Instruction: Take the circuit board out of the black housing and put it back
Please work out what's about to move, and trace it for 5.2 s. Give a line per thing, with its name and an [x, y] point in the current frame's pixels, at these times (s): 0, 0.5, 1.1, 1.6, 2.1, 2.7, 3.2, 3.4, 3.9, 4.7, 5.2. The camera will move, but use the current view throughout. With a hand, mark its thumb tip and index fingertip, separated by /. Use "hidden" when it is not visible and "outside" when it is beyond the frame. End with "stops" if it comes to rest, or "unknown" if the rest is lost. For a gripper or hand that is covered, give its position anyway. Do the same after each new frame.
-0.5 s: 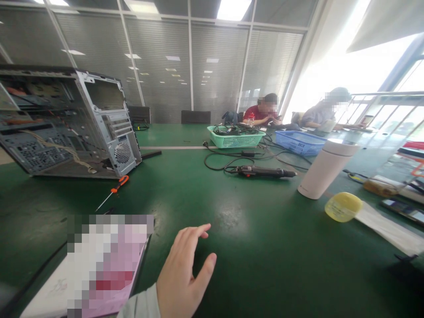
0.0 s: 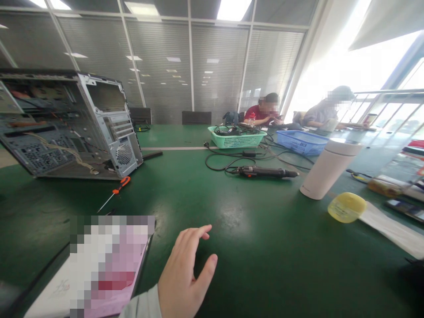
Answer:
green circuit board with display: hidden hidden [260, 227] [222, 233] [221, 227] [225, 256] [228, 247] [229, 243] [232, 234] [230, 242] [224, 240]
black housing: [416, 274] [329, 249] [263, 229] [223, 235] [221, 237] [228, 256] [226, 245] [229, 243] [234, 235] [234, 242] [229, 254]
left hand: [210, 252]/[212, 230] [207, 254]/[213, 232] [209, 261]/[203, 222] [203, 245]/[201, 223] [205, 248]/[203, 221] [198, 243]/[206, 240] [205, 244]/[208, 234] [214, 259]/[210, 233] [206, 269]/[211, 233] [212, 251]/[212, 244] [202, 239]/[208, 241]

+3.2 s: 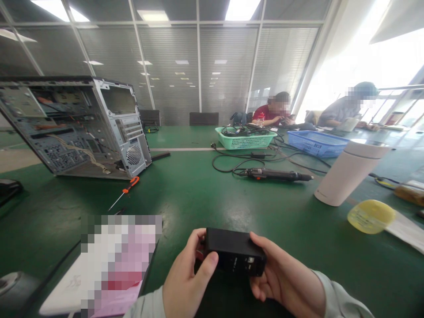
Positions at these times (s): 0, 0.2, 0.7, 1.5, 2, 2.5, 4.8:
green circuit board with display: [236, 252] [237, 249] [240, 239] [238, 247] [231, 245] [223, 250] [193, 237]
black housing: [235, 251] [237, 249] [243, 241] [243, 249] [238, 261] [242, 263] hidden
left hand: [212, 248]/[215, 238] [221, 265]/[217, 237] [213, 275]/[219, 237] [219, 256]/[219, 249] [209, 243]/[214, 245] [217, 259]/[224, 241] [203, 230]/[200, 230]
right hand: [245, 235]/[235, 252] [247, 231]/[241, 228] [247, 242]/[248, 222] [250, 253]/[247, 225] [242, 252]/[239, 240] [243, 256]/[239, 238] unknown

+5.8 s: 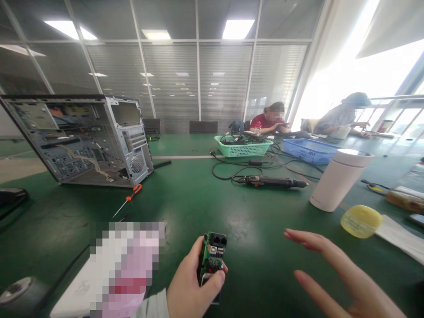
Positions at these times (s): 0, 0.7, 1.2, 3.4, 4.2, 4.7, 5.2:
green circuit board with display: [213, 263] [217, 263] [231, 240] hidden hidden [227, 246] [227, 245]
left hand: [221, 269]/[220, 254] [228, 282]/[224, 243] [214, 243]/[214, 234] [211, 256]/[219, 242] [211, 257]/[218, 243] [217, 262]/[213, 230] [215, 257]/[216, 233]
right hand: [303, 270]/[293, 238] [222, 259]/[216, 244] [237, 229]/[234, 239] unknown

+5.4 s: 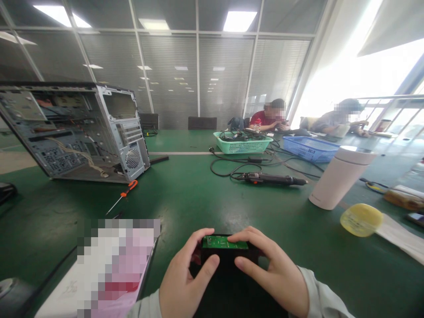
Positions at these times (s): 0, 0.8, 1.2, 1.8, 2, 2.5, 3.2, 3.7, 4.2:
green circuit board with display: [225, 242] [231, 273] [233, 266] [235, 256] [235, 257] [234, 258] [234, 263] [232, 260] [228, 267]
black housing: [228, 253] [236, 275] [236, 257] [239, 259] [238, 260] [237, 261] [238, 271] [238, 278] [246, 281]
left hand: [212, 256]/[213, 234] [208, 238]/[203, 286] [212, 254]/[217, 246] [219, 270]/[221, 248] [219, 267]/[220, 251] [219, 266]/[216, 255] [216, 263]/[217, 255] [216, 258]/[214, 254] [225, 275]/[223, 261]
right hand: [236, 256]/[227, 244] [243, 251]/[244, 291] [238, 244]/[232, 256] [231, 273]/[231, 243] [236, 279]/[229, 245] [234, 269]/[231, 248] [241, 273]/[233, 256] [238, 274]/[233, 256] [242, 270]/[235, 258]

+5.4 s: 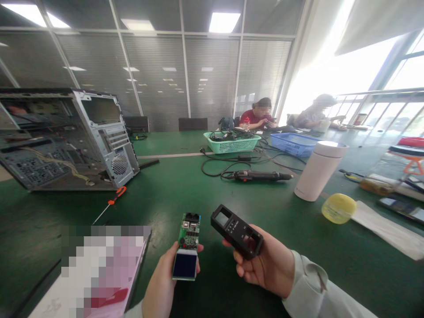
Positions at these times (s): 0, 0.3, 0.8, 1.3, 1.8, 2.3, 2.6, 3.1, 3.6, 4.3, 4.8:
green circuit board with display: [188, 246] [188, 245] [189, 246] [192, 248] [190, 252] [193, 256] [193, 256] [209, 271] [212, 270] [215, 257] [213, 261]
black housing: [237, 231] [258, 242] [410, 277] stops
left hand: [184, 236]/[200, 251] [184, 236]/[201, 249] [184, 236]/[203, 252] [193, 244]/[204, 253] [196, 250]/[203, 255] [200, 258]/[204, 257] [202, 261]/[205, 254] [214, 284]/[215, 264] [217, 290]/[211, 243] [206, 263]/[202, 243] [197, 270]/[206, 259]
right hand: [243, 226]/[223, 241] [253, 232]/[244, 241] unknown

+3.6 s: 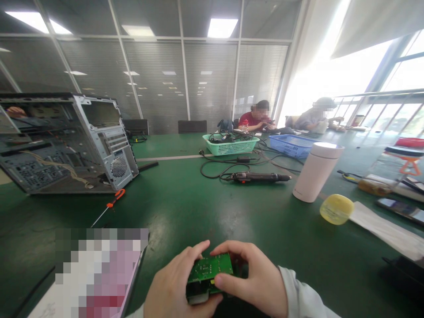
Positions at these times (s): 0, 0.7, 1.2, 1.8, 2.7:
green circuit board with display: [210, 272] [213, 260] [211, 263] [228, 249] [240, 247]
left hand: [215, 293]/[210, 246] [204, 265]/[200, 245] [195, 273]/[204, 262] [189, 257]/[190, 234] [190, 252]/[198, 240]
right hand: [212, 277]/[210, 258] [214, 279]/[217, 251] [215, 270]/[222, 265] [227, 230]/[217, 246] [235, 239]/[219, 252]

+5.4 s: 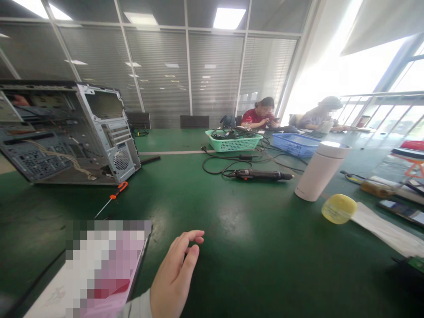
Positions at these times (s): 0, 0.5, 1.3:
black housing: [410, 276] [314, 262] [222, 248]
left hand: [195, 244]/[203, 237] [195, 244]/[203, 237] [203, 262]/[207, 232]

